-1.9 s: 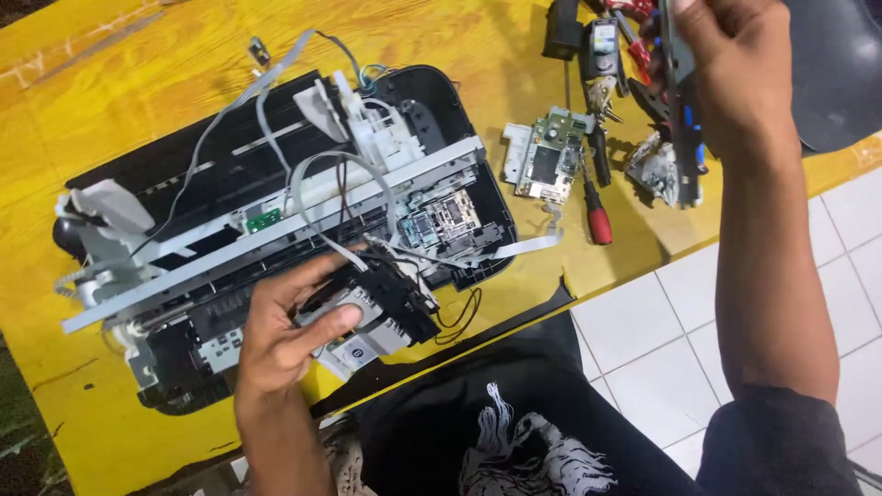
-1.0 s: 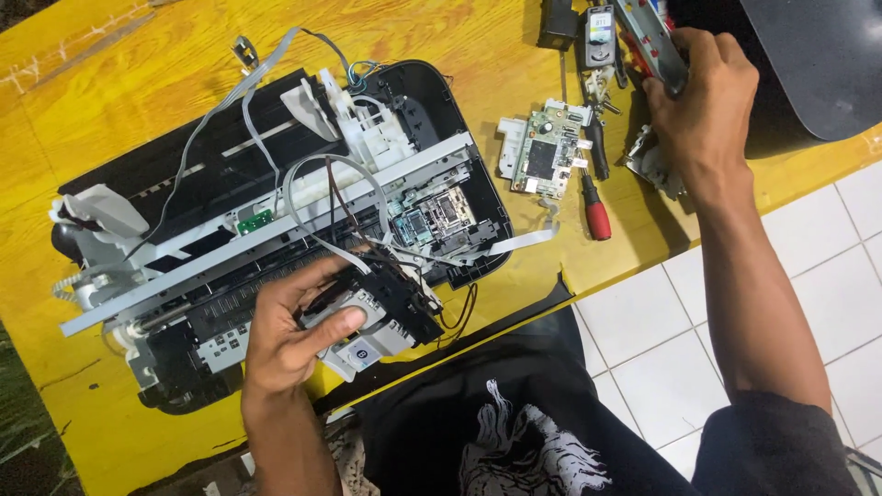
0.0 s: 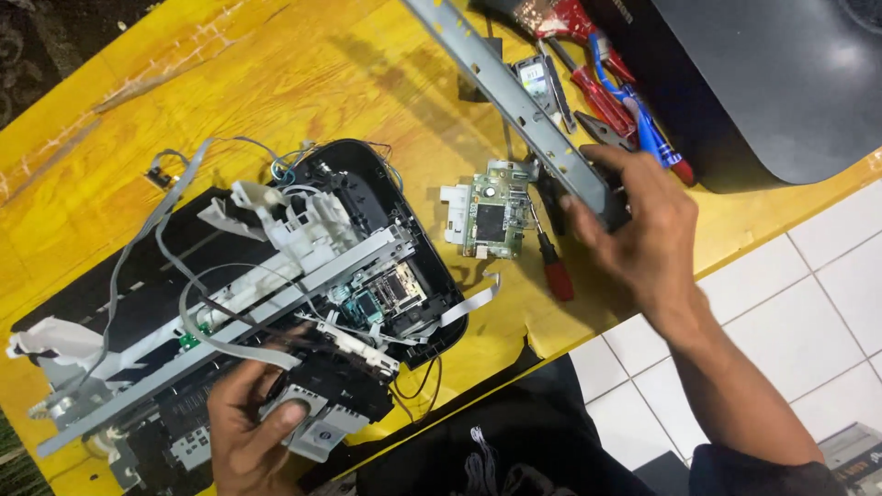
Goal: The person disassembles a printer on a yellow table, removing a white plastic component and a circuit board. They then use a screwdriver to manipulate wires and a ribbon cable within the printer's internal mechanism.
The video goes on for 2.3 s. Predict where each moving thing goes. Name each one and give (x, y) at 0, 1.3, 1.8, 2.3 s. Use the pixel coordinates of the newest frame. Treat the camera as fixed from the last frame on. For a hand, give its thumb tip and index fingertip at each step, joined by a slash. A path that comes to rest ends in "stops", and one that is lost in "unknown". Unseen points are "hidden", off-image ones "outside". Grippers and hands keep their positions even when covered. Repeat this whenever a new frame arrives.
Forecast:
long grey metal rail: (496, 83) (351, 326) stops
black and grey ink cartridge carriage: (328, 393) outside (63, 468) (94, 468)
white flat ribbon cable: (413, 338) (242, 310) (334, 248) (390, 222)
thin black drive belt: (420, 386) outside (230, 344) (265, 348)
left hand: (300, 401)/(296, 337) outside/(121, 432) outside outside
right hand: (565, 193)/(590, 154) (453, 287)/(410, 123) (295, 447)/(288, 409) (386, 366)/(395, 345)

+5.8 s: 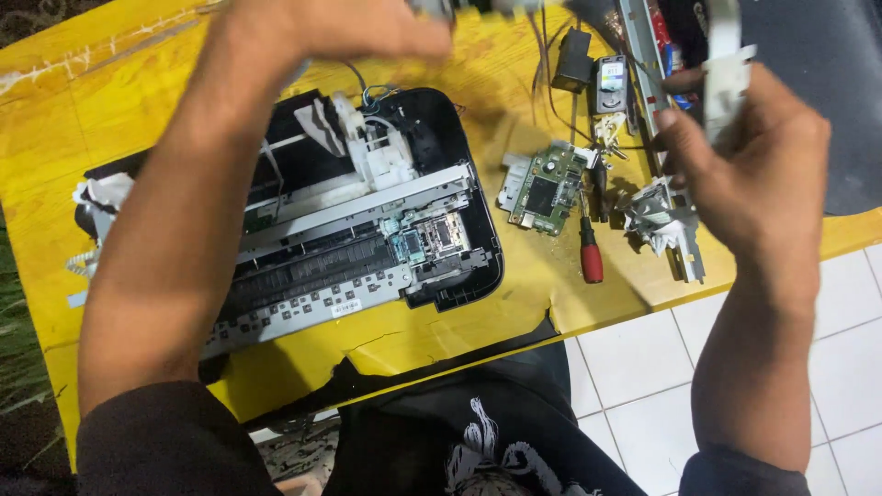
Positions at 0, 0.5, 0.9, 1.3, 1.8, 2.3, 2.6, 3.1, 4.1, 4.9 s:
black and grey ink cartridge carriage: (475, 7) (433, 166) (345, 152) (245, 132) (242, 145) (266, 199) (350, 236) (371, 233) (370, 235) (346, 242)
white flat ribbon cable: (725, 76) (792, 197) (520, 43) (560, 201) (416, 294) (432, 314) (395, 339) stops
thin black drive belt: (565, 103) (608, 177) (563, 167) (398, 152) (391, 181) (359, 279) (369, 182) (416, 179) (419, 185) (403, 169)
left hand: (446, 43)/(416, 33) (463, 248)/(417, 194) (392, 188)/(306, 91) (310, 158)/(238, 88) (338, 165)/(235, 147) (353, 222)/(180, 187) (381, 289)/(311, 236) (375, 302)/(322, 232) (355, 326)/(291, 247) (349, 310)/(299, 255)
right hand: (664, 114)/(671, 85) (690, 137)/(675, 78) (641, 89)/(631, 38) (690, 205)/(661, 138) (440, 326)/(431, 288) (434, 369)/(432, 286) (391, 338)/(429, 207) (378, 305)/(401, 232) (377, 300)/(402, 246) (365, 305)/(373, 255)

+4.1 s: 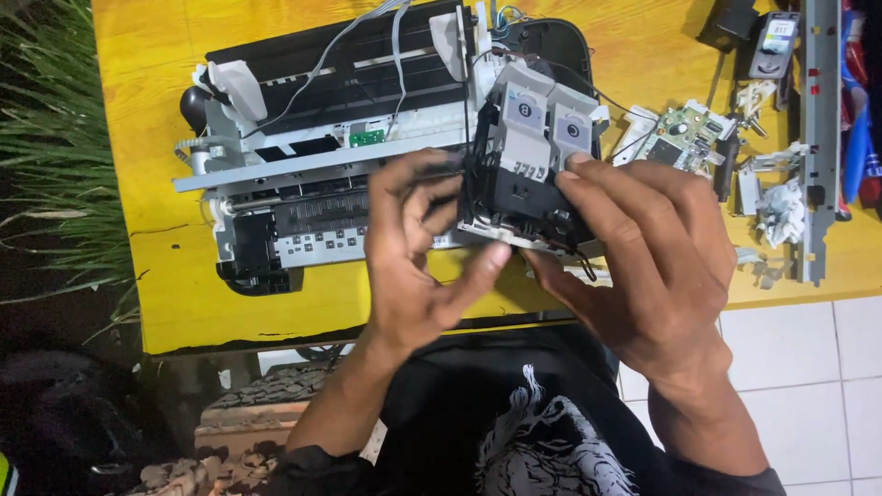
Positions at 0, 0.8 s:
black and grey ink cartridge carriage: (535, 158) (494, 165)
thin black drive belt: (613, 107) (587, 89)
left hand: (500, 253)/(439, 160) (482, 238)/(442, 170)
right hand: (521, 232)/(572, 176) (493, 238)/(528, 182)

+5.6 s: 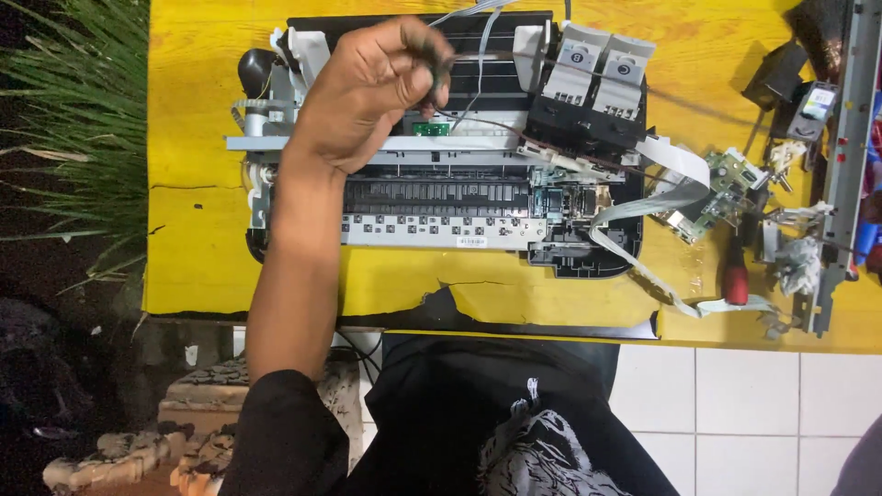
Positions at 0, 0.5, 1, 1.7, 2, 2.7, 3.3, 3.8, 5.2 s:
thin black drive belt: (551, 142) (637, 132) (634, 187) (653, 225) (650, 252) (660, 264) (662, 237) (629, 247) (582, 193)
left hand: (427, 81)/(442, 66) (413, 82)/(434, 48) (428, 79)/(423, 66) (403, 125)/(394, 98) (636, 333)/(648, 311) (659, 285)/(664, 277) (611, 252)/(622, 223) (576, 236)/(586, 214) (370, 117)/(377, 100)

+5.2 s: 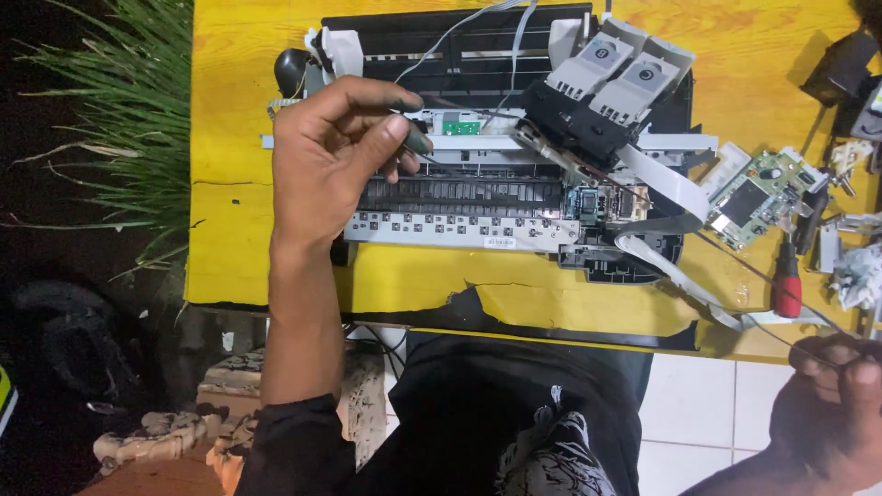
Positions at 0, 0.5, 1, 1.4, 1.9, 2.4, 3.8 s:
thin black drive belt: (627, 200) (623, 200) (639, 193) (647, 213) (660, 192) (672, 164) (676, 165)
left hand: (407, 121)/(414, 104) (407, 126)/(411, 108) (441, 96)/(420, 90) (453, 67)/(423, 64) (439, 39)/(419, 34) (441, 21)/(436, 7) (403, 38)/(410, 43)
right hand: (856, 360)/(862, 353) (864, 354)/(854, 350) (864, 341)/(864, 332) (880, 347)/(848, 349) unknown

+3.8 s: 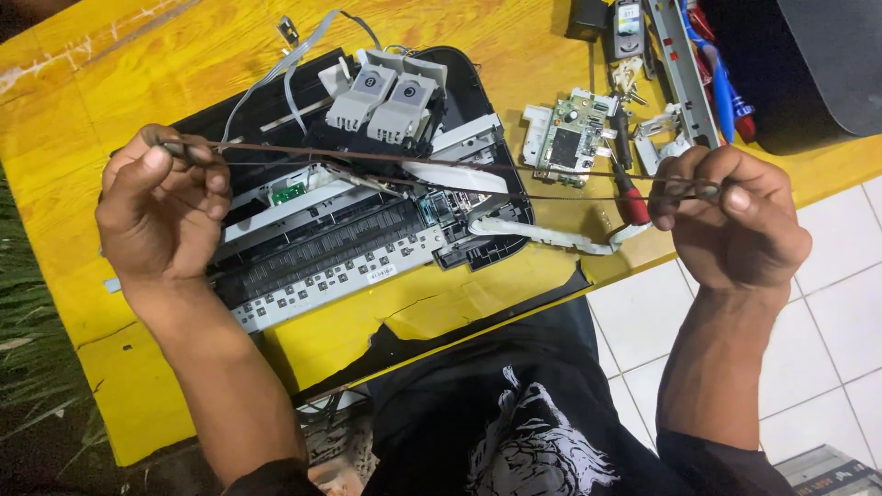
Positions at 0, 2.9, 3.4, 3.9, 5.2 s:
thin black drive belt: (441, 168) (426, 158) (430, 138) (501, 194) (467, 217)
left hand: (165, 158)/(179, 157) (177, 196)/(200, 156) (194, 138)/(146, 117) (173, 130)/(153, 127) (197, 138)/(196, 121)

